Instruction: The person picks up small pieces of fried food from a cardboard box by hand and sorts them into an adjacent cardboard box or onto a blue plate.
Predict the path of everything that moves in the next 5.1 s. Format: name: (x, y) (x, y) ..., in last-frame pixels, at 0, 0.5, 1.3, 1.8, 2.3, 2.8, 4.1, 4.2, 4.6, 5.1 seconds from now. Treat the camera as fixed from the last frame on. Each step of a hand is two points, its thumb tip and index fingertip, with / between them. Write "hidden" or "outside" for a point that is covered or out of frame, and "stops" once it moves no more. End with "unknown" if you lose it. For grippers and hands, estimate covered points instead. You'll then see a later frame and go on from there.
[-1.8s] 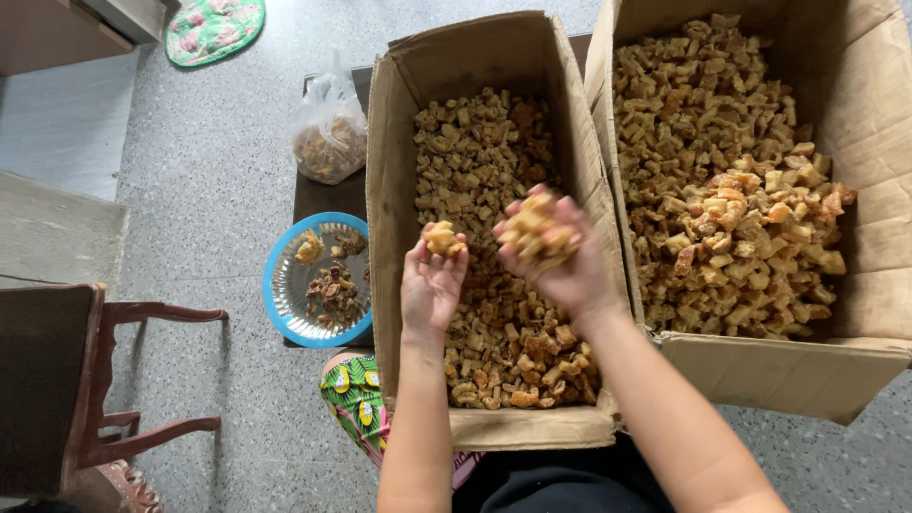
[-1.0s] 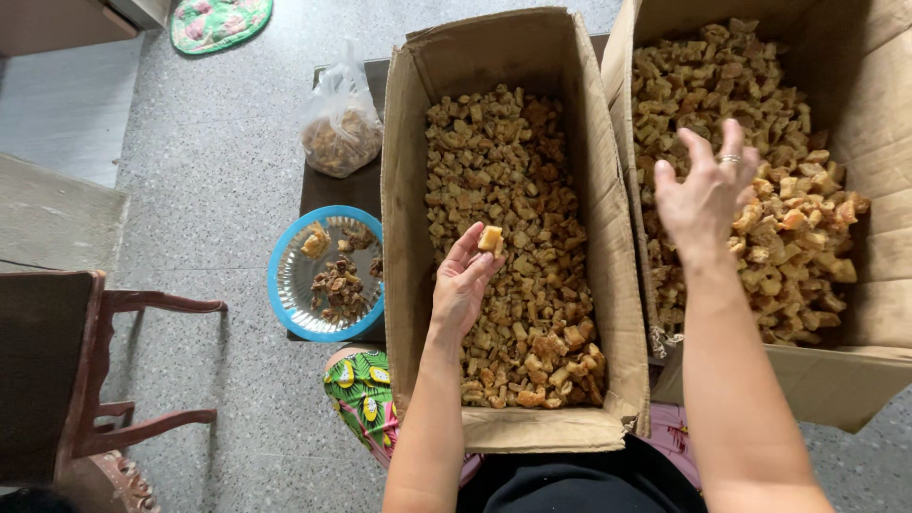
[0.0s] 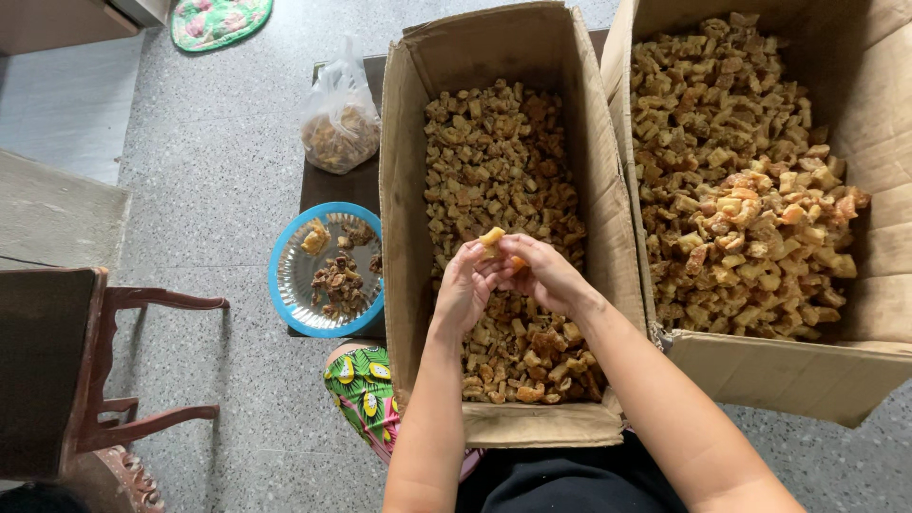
golden fried food chunk: (497, 245) (511, 240) (496, 250) (493, 248) (517, 225) hidden hidden hidden hidden hidden
handful of fried food pieces: hidden hidden hidden hidden hidden (580, 214) (548, 238) (545, 237) (544, 236) (552, 232)
left hand: (476, 245)/(492, 237) (488, 250)/(502, 242) (495, 252)/(495, 235) (481, 246)/(492, 236) (477, 247)/(483, 244) (566, 295)/(561, 278) (547, 199)/(560, 205) (528, 191)/(546, 196) (524, 311)/(500, 264) (507, 347)/(529, 317)
right hand: (505, 236)/(496, 243) (532, 217)/(512, 231) (507, 242)/(497, 248) (500, 247)/(492, 242) (526, 227)/(521, 223) (592, 189)/(584, 189) (585, 195)/(535, 203) (586, 196)/(537, 201) (590, 194)/(543, 194) (603, 201)/(548, 194)

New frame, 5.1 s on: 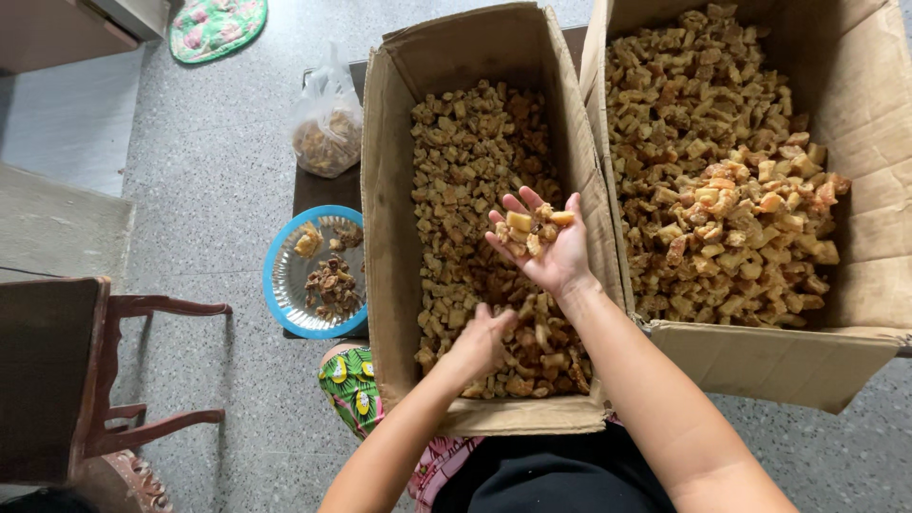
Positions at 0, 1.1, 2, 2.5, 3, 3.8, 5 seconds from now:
handful of fried food pieces: (530, 229) (544, 217) (530, 234) (528, 232) (513, 250) (544, 221) hidden
left hand: (493, 344)/(515, 314) (510, 253)/(508, 235) (515, 319)/(511, 297) (437, 236)/(466, 240) (500, 193)/(506, 190) (439, 215)/(446, 208) (551, 219)/(559, 171)
right hand: (578, 197)/(525, 192) (591, 178)/(542, 175) (573, 192)/(525, 194) (572, 195)/(518, 192) (546, 204)/(492, 210) (567, 184)/(535, 193) (624, 164)/(610, 157)

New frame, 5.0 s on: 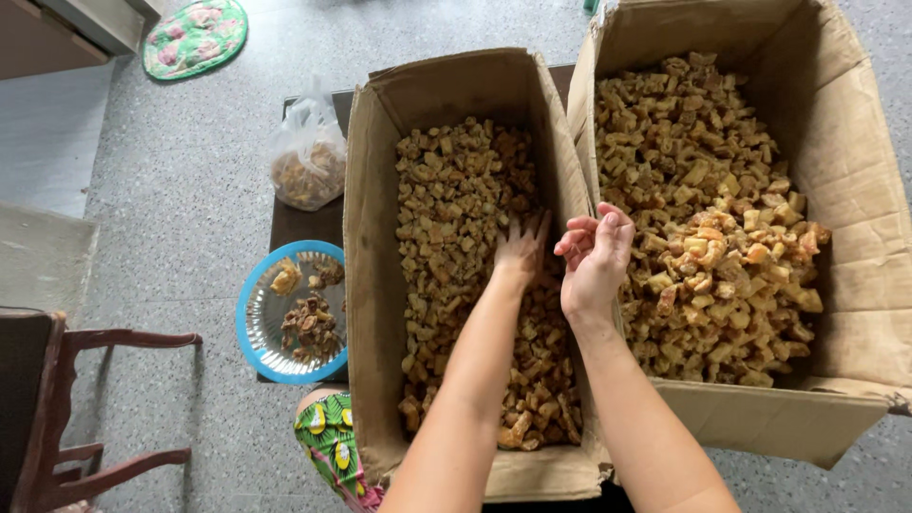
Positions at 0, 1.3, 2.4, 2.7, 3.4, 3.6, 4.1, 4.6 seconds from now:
handful of fried food pieces: hidden (486, 302) (487, 293) (492, 292) (538, 272) (541, 276) (524, 281) (507, 305)
left hand: (539, 257)/(547, 209) (469, 301)/(490, 282) (470, 294)/(463, 261) (476, 312)/(464, 293) (442, 269)/(436, 255) (494, 323)/(460, 290) (455, 328)/(455, 319) (508, 291)/(517, 284)
right hand: (613, 217)/(599, 209) (507, 267)/(469, 273) (523, 261)/(470, 265) (512, 260)/(484, 261) (574, 237)/(538, 238) (587, 240)/(545, 238) (569, 245)/(522, 239) (546, 255)/(485, 261)

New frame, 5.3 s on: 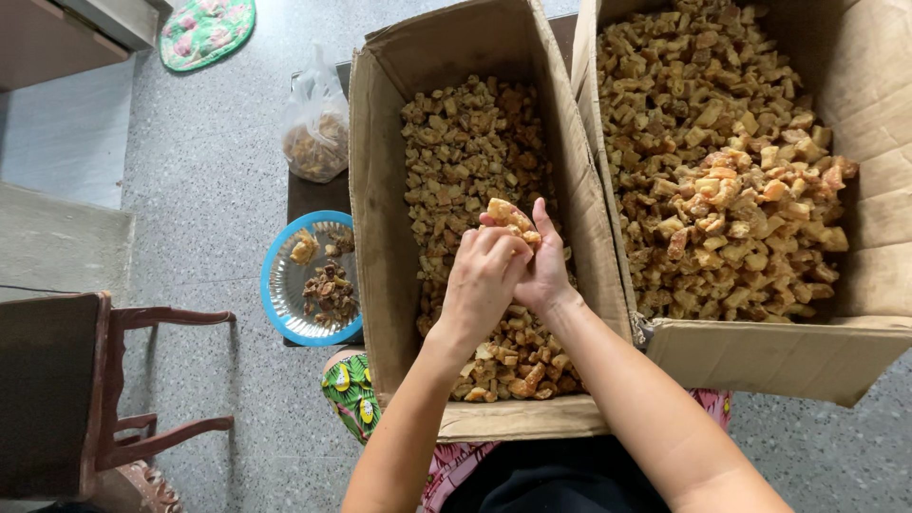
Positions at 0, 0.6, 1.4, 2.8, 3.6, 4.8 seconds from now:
left hand: (521, 258)/(520, 248) (511, 258)/(507, 232) (542, 278)/(540, 259) (427, 221)/(414, 204) (499, 267)/(487, 239) (451, 225)/(449, 210)
right hand: (546, 199)/(495, 209) (547, 200)/(503, 208) (557, 206)/(517, 220) (807, 77)/(833, 72) (537, 172)/(548, 145) (557, 202)/(526, 210)

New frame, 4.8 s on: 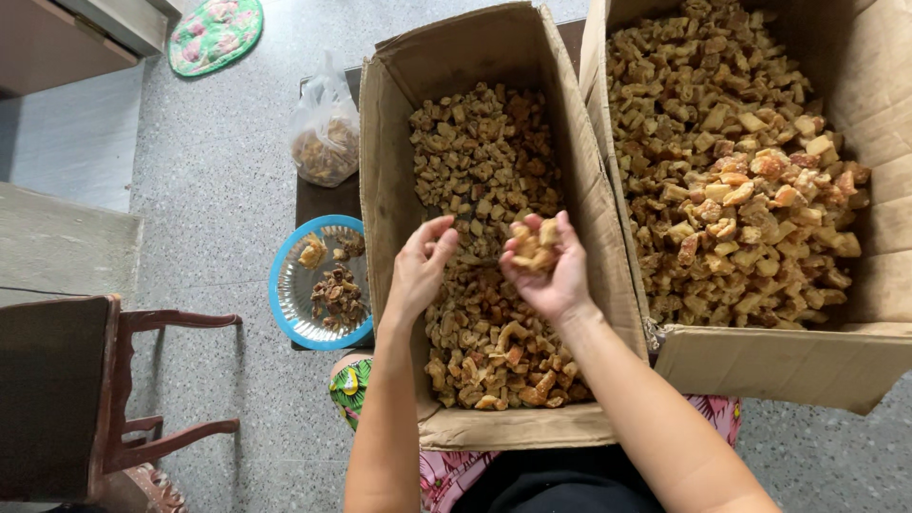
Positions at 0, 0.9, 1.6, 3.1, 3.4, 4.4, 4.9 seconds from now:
handful of fried food pieces: (534, 245) (534, 247) (518, 264) (518, 259) (522, 256) (519, 261) (524, 265)
left hand: (457, 236)/(455, 221) (478, 289)/(468, 282) (452, 246)/(451, 227) (491, 250)/(502, 243) (502, 251)/(493, 226) (436, 235)/(449, 227) (504, 263)/(519, 235)
right hand: (563, 213)/(532, 221) (563, 219)/(534, 210) (537, 223)/(508, 226) (548, 217)/(509, 216) (553, 218)/(516, 214) (550, 220)/(517, 221) (550, 223)/(512, 225)

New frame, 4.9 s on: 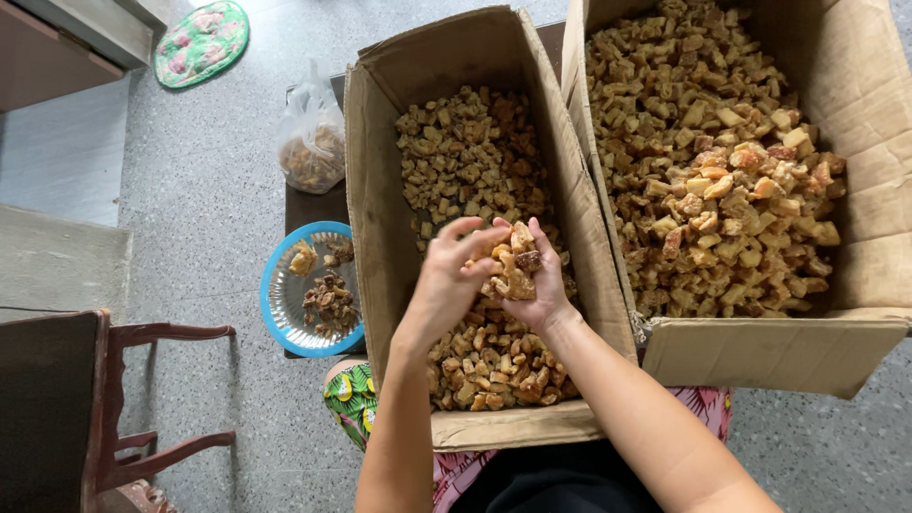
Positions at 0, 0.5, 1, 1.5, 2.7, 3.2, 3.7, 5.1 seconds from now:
handful of fried food pieces: (512, 262) (648, 161) hidden hidden hidden hidden hidden hidden
pile of fried food pieces: (479, 256) (479, 256) (479, 256) (509, 319) (509, 383) (525, 411) (524, 403) (492, 299)
left hand: (491, 261)/(504, 233) (422, 260)/(418, 248) (422, 243)/(413, 229) (436, 159)/(428, 149) (475, 235)/(457, 202) (460, 151)/(447, 157) (454, 169)/(442, 169) (471, 323)/(470, 292)
right hand: (536, 220)/(498, 223) (706, 126)/(653, 132) (622, 87)/(661, 49) (512, 147)/(523, 133) (506, 225)/(513, 206) (516, 160)/(526, 151) (521, 186)/(507, 154) (529, 333)/(500, 287)

